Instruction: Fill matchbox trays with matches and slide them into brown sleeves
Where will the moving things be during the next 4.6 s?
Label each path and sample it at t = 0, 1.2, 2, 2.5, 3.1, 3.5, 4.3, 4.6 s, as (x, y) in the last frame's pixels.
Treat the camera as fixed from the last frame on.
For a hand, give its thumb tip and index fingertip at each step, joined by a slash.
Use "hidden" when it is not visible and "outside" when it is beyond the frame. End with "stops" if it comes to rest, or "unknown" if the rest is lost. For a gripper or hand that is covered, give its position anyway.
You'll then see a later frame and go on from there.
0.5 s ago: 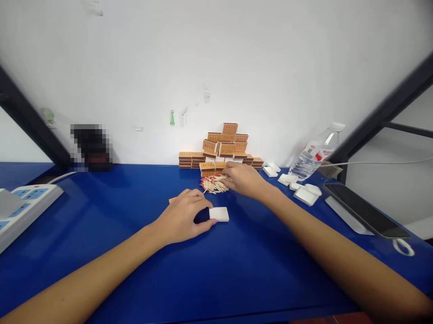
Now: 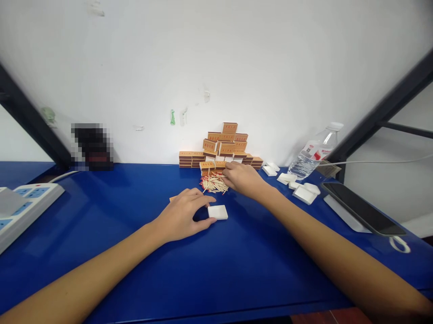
bunch of red-tipped matches: hidden (215, 197) (213, 207) (214, 207) (214, 209) (214, 209) hidden hidden
left hand: (214, 219)/(216, 204) (210, 214)/(212, 185) (208, 217)/(213, 190) stops
right hand: (224, 177)/(227, 178) (219, 199)/(221, 197) (219, 213)/(218, 206) (221, 212)/(217, 210) (219, 206)/(215, 209) (218, 207)/(212, 211) (218, 206)/(217, 204) (214, 203)/(215, 201)

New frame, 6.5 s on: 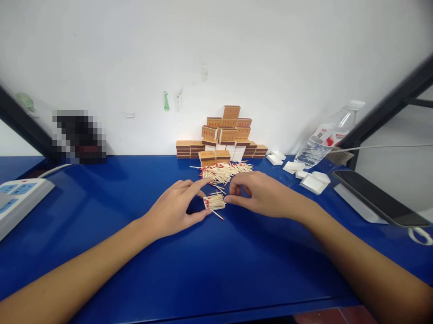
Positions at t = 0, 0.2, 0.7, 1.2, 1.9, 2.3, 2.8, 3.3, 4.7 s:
right hand: (226, 199)/(233, 198) (226, 204)/(230, 206) (222, 195)/(227, 199) (215, 188)/(218, 196) (216, 199)/(212, 200) (217, 191)/(218, 195) (217, 196)/(220, 198) (221, 208)/(222, 211) (221, 198)/(222, 199)

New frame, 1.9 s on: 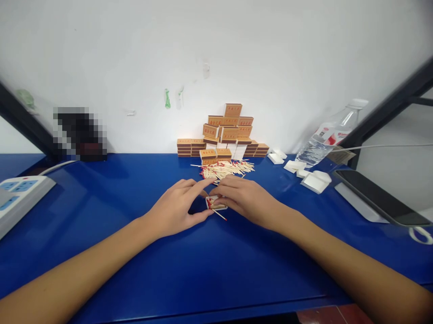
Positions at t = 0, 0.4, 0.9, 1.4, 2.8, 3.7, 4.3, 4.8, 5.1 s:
right hand: (217, 197)/(213, 198) (218, 190)/(219, 193) (218, 194)/(221, 196) (222, 207)/(223, 209) (222, 196)/(223, 197) (224, 198)/(223, 201) (218, 199)/(215, 201) (220, 200)/(222, 203) (220, 199)/(220, 202)

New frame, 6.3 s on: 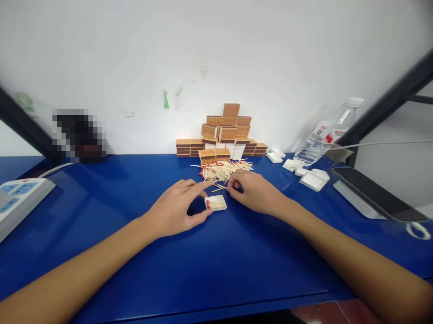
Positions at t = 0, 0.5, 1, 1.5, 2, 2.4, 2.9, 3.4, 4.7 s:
a few red-tipped matches: hidden (219, 184) (217, 189) (214, 193) hidden hidden hidden hidden hidden
right hand: (231, 189)/(231, 191) (220, 185)/(222, 186) (222, 188)/(223, 190) (222, 191)/(223, 193) (228, 178)/(230, 183) (232, 182)/(229, 183) (222, 190)/(224, 194) (248, 171)/(246, 173) (230, 178)/(230, 180)

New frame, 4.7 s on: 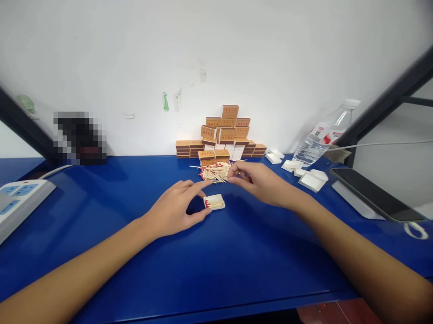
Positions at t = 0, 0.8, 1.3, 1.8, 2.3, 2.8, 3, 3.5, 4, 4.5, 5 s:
white matchbox tray: (214, 202) (215, 193) (216, 198) (215, 202) (216, 202) (214, 201) stops
bunch of red-tipped matches: hidden hidden hidden hidden hidden (236, 165) (241, 165) (216, 189) (215, 194) (213, 196) (211, 196)
left hand: (209, 210)/(216, 182) (208, 201)/(211, 174) (209, 205)/(213, 181) (209, 208)/(215, 185) (208, 208)/(215, 185) (208, 206)/(214, 183) stops
right hand: (230, 179)/(230, 180) (214, 181)/(218, 185) (225, 176)/(229, 179) (228, 178)/(229, 175) (227, 175)/(229, 176) (241, 167)/(244, 170) (247, 165)/(248, 167) (225, 190)/(224, 192) (226, 194)/(229, 196) (223, 197)/(228, 200) (222, 197)/(226, 200)

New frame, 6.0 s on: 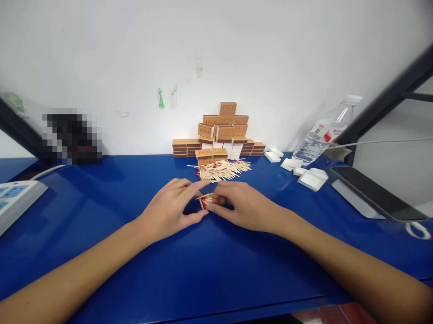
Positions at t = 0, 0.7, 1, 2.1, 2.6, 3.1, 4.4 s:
right hand: (210, 207)/(218, 209) (216, 204)/(218, 205) (217, 203)/(217, 202) (217, 199)/(217, 201) (222, 202)/(229, 205) (224, 197)/(228, 200) (210, 203)/(212, 207)

